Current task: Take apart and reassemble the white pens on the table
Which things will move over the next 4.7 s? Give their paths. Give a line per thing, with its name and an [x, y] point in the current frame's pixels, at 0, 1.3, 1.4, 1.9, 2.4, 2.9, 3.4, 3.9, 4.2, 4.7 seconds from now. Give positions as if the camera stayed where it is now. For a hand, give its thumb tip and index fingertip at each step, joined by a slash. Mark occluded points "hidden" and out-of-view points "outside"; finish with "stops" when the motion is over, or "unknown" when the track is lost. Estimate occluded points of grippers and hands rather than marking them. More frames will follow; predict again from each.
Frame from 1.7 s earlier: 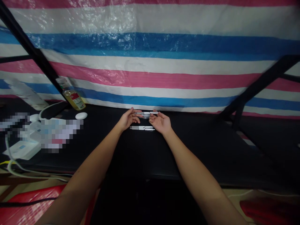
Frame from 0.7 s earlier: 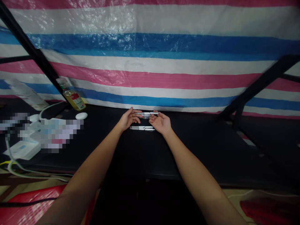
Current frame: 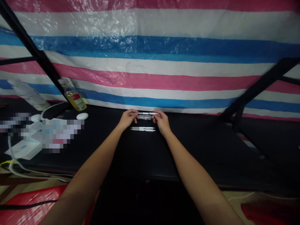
white pen barrel: [143, 128] [143, 128] [143, 128] [143, 128] [143, 128] [145, 123] [146, 118] stops
left hand: [139, 114]/[139, 113] [133, 116]/[133, 110] [134, 116]/[133, 111] [134, 116]/[134, 113] [140, 125]/[144, 125] [140, 124]/[143, 124] [141, 119]/[144, 117] [141, 120]/[140, 119] [141, 118]/[141, 120] [142, 120]/[140, 117]
right hand: [154, 114]/[154, 111] [148, 119]/[151, 111] [147, 119]/[151, 111] [148, 119]/[150, 112] [158, 117]/[155, 118] [152, 120]/[150, 122] [151, 115]/[152, 116] stops

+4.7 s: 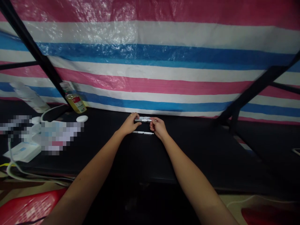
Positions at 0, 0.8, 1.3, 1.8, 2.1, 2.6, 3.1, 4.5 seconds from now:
left hand: [141, 123]/[139, 120] [140, 118]/[139, 119] [141, 117]/[139, 121] [142, 119]/[140, 123] [143, 121]/[141, 123] [144, 122]/[143, 123] [142, 122]/[142, 121] [141, 126]/[141, 126]
right hand: [151, 118]/[151, 119] [150, 119]/[150, 119] [150, 121]/[149, 116] [149, 120]/[149, 119] [148, 121]/[149, 119] [148, 122]/[148, 120] [149, 121]/[149, 120] [150, 124]/[150, 122]

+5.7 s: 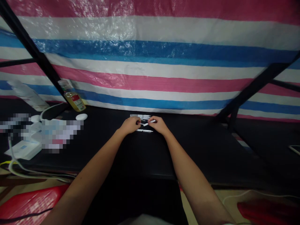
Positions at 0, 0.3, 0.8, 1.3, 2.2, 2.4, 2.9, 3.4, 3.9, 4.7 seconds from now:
grey pen grip section: [139, 122] [138, 123] hidden hidden [140, 120] [138, 118] [135, 121] [134, 121] [133, 122] [132, 124]
thin pen ink refill: hidden hidden hidden [144, 120] [147, 118] [149, 117] [152, 117] [152, 117] [146, 121] [141, 124]
left hand: [139, 125]/[140, 124] [138, 124]/[141, 124] [138, 124]/[143, 123] [139, 120]/[140, 119] [143, 121]/[143, 119] [141, 119]/[142, 117] [137, 121]/[141, 119] [136, 122]/[137, 120] [136, 122]/[134, 122] [131, 115]/[131, 122]
right hand: [149, 123]/[148, 122] [149, 124]/[148, 123] [147, 126]/[145, 126] [148, 119]/[147, 118] [152, 116]/[152, 118] [155, 115]/[154, 116] [156, 116]/[155, 117] [156, 115]/[155, 116] [150, 121]/[149, 122] [154, 118]/[151, 120]

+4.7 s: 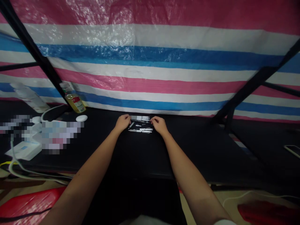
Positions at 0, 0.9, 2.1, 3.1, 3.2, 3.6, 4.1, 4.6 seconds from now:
right hand: [152, 119]/[150, 121] [146, 124]/[142, 126] [141, 157]/[134, 166] [150, 125]/[149, 126] [150, 126]/[149, 127] [151, 126]/[149, 127] [152, 125]/[151, 127] [155, 124]/[153, 126]

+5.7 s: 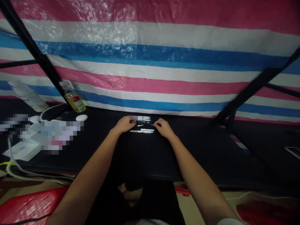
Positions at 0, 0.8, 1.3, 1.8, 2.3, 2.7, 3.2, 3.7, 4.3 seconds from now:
white pen barrel: [147, 130] [147, 130] [147, 130] [150, 127] [150, 125] [147, 126] [147, 125] stops
left hand: [135, 124]/[136, 123] [136, 123]/[140, 122] [140, 124]/[142, 124] [128, 123]/[129, 123] [127, 124]/[128, 125] [128, 123]/[129, 124] [139, 125]/[141, 125] [134, 122]/[136, 122] [141, 123]/[145, 123]
right hand: [155, 124]/[154, 126] [155, 123]/[154, 125] [151, 125]/[150, 125] [155, 126]/[153, 127] [153, 126]/[151, 126] [149, 126]/[147, 126] [150, 125]/[148, 125] [152, 123]/[150, 124] [152, 123]/[149, 124]

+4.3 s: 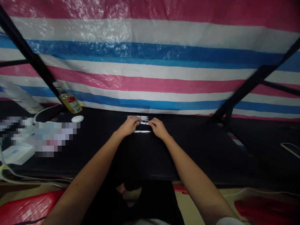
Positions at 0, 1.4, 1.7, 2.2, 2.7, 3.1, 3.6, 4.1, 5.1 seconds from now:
left hand: [139, 123]/[142, 122] [139, 118]/[137, 120] [139, 119]/[139, 119] [138, 122]/[139, 120] [138, 121]/[138, 123] [138, 120]/[138, 121] [137, 118]/[138, 119] [133, 116]/[136, 116] [129, 111]/[139, 117]
right hand: [149, 123]/[146, 124] [150, 122]/[148, 125] [150, 122]/[148, 125] [151, 122]/[148, 124] [150, 122]/[147, 124] [151, 120]/[149, 121] [135, 177]/[129, 178] [158, 119]/[156, 121] [156, 118]/[153, 116]

